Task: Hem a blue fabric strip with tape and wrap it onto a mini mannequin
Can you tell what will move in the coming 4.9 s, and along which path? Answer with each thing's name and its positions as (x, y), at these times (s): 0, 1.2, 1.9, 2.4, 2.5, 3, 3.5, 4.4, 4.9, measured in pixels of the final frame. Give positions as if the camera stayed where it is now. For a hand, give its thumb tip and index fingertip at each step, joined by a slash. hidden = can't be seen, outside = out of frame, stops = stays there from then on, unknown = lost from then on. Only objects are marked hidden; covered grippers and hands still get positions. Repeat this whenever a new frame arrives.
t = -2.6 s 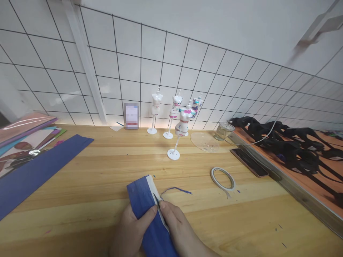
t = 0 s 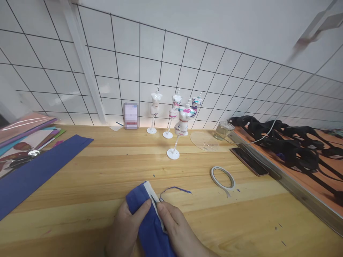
blue fabric strip with white taped edge: (150, 223) (153, 225) (153, 227) (154, 228) (154, 228) (153, 229) (153, 228) (154, 228) (155, 230)
left hand: (153, 197)/(150, 194) (156, 201)/(153, 195) (154, 198)/(149, 189) (157, 201)/(151, 191) (157, 201)/(150, 191) (154, 199)/(150, 190) (155, 199)/(150, 191) (157, 201)/(150, 192) (158, 202)/(151, 193)
right hand: (158, 202)/(159, 221) (160, 198)/(157, 218) (158, 201)/(153, 219) (159, 199)/(150, 217) (159, 198)/(150, 217) (159, 200)/(154, 219) (159, 199)/(158, 219) stops

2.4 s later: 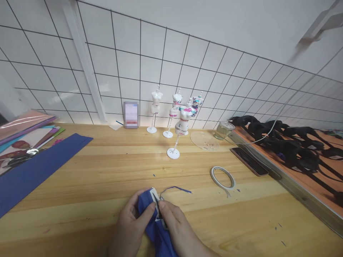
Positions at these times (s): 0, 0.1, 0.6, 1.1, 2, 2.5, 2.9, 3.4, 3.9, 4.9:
left hand: (157, 201)/(151, 191) (157, 201)/(150, 191) (155, 198)/(150, 190) (156, 199)/(150, 191) (157, 201)/(150, 191) (159, 202)/(151, 192) (159, 202)/(151, 191) (157, 202)/(151, 191) (157, 197)/(152, 187) (158, 199)/(156, 205)
right hand: (159, 200)/(150, 217) (159, 198)/(150, 217) (159, 200)/(154, 219) (160, 199)/(158, 219) (159, 199)/(156, 218) (160, 199)/(157, 217) (161, 199)/(157, 217) (160, 199)/(160, 218) (164, 194)/(162, 213) (160, 199)/(158, 220)

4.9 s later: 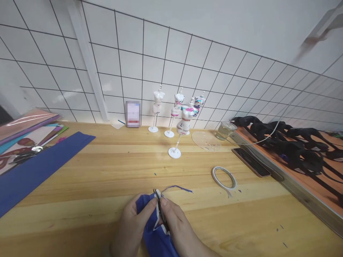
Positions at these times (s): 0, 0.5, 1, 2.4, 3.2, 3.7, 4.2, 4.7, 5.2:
blue fabric strip with white taped edge: (153, 230) (154, 231) (154, 232) (173, 216) hidden hidden (88, 207) (115, 203) (187, 202)
yellow and black thread snips: (160, 206) (160, 207) (160, 205) (197, 172) (198, 165) (177, 172) (200, 165) (203, 180) (199, 179)
thin blue fabric offcut: (177, 186) (177, 186) (177, 186) hidden hidden hidden hidden (202, 161) (202, 161)
thin blue and white fabric offcut: hidden hidden hidden (184, 169) (177, 177) (170, 167) (196, 162) (194, 175) (194, 176)
left hand: (159, 197)/(157, 203) (159, 198)/(157, 203) (160, 197)/(158, 203) (186, 227)/(188, 227) unknown
right hand: (161, 197)/(159, 218) (162, 196)/(157, 215) (161, 197)/(158, 217) (180, 174)/(187, 163) (188, 164)/(187, 161) (178, 181)/(179, 176) (200, 173)/(202, 169) (214, 176)/(216, 172) (211, 176)/(210, 177)

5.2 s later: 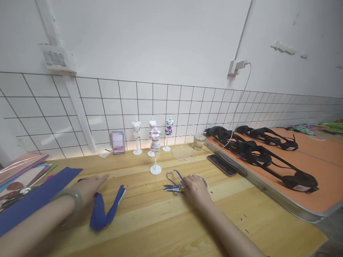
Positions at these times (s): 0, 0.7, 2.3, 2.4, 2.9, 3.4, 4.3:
thin blue fabric offcut: (175, 171) hidden hidden hidden (171, 178) stops
thin blue and white fabric offcut: (171, 187) (181, 181) (182, 169) (179, 167) (179, 168) (179, 165) (181, 164)
right hand: (184, 183)/(184, 185) (179, 185)/(178, 187) (191, 175)/(189, 170) (192, 175)/(188, 170) (190, 176)/(187, 174) (190, 177)/(188, 177) (191, 177)/(187, 179)

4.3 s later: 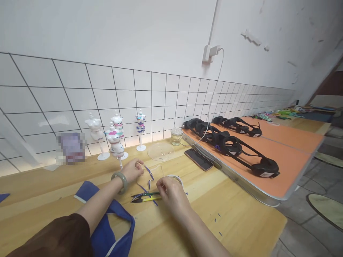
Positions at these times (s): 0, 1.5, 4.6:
blue fabric strip with white taped edge: (115, 218) hidden outside
thin blue and white fabric offcut: (149, 171) (149, 180) (149, 180)
right hand: (161, 185)/(156, 188) outside (182, 242)/(184, 219)

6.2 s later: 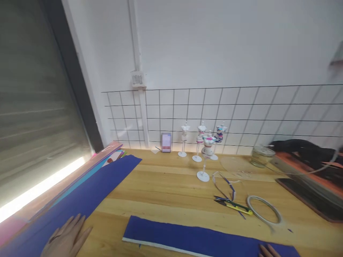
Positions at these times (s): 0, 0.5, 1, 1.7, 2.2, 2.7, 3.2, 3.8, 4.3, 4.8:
blue fabric strip with white taped edge: hidden hidden (199, 218) (199, 218) (199, 218) (199, 218) (199, 218) (195, 235) (212, 231) (194, 224)
mini mannequin with pink and teal marks: (207, 154) (207, 154) (207, 154) (207, 153) (190, 164) (166, 182) (156, 174) (148, 169) (157, 174) (157, 174)

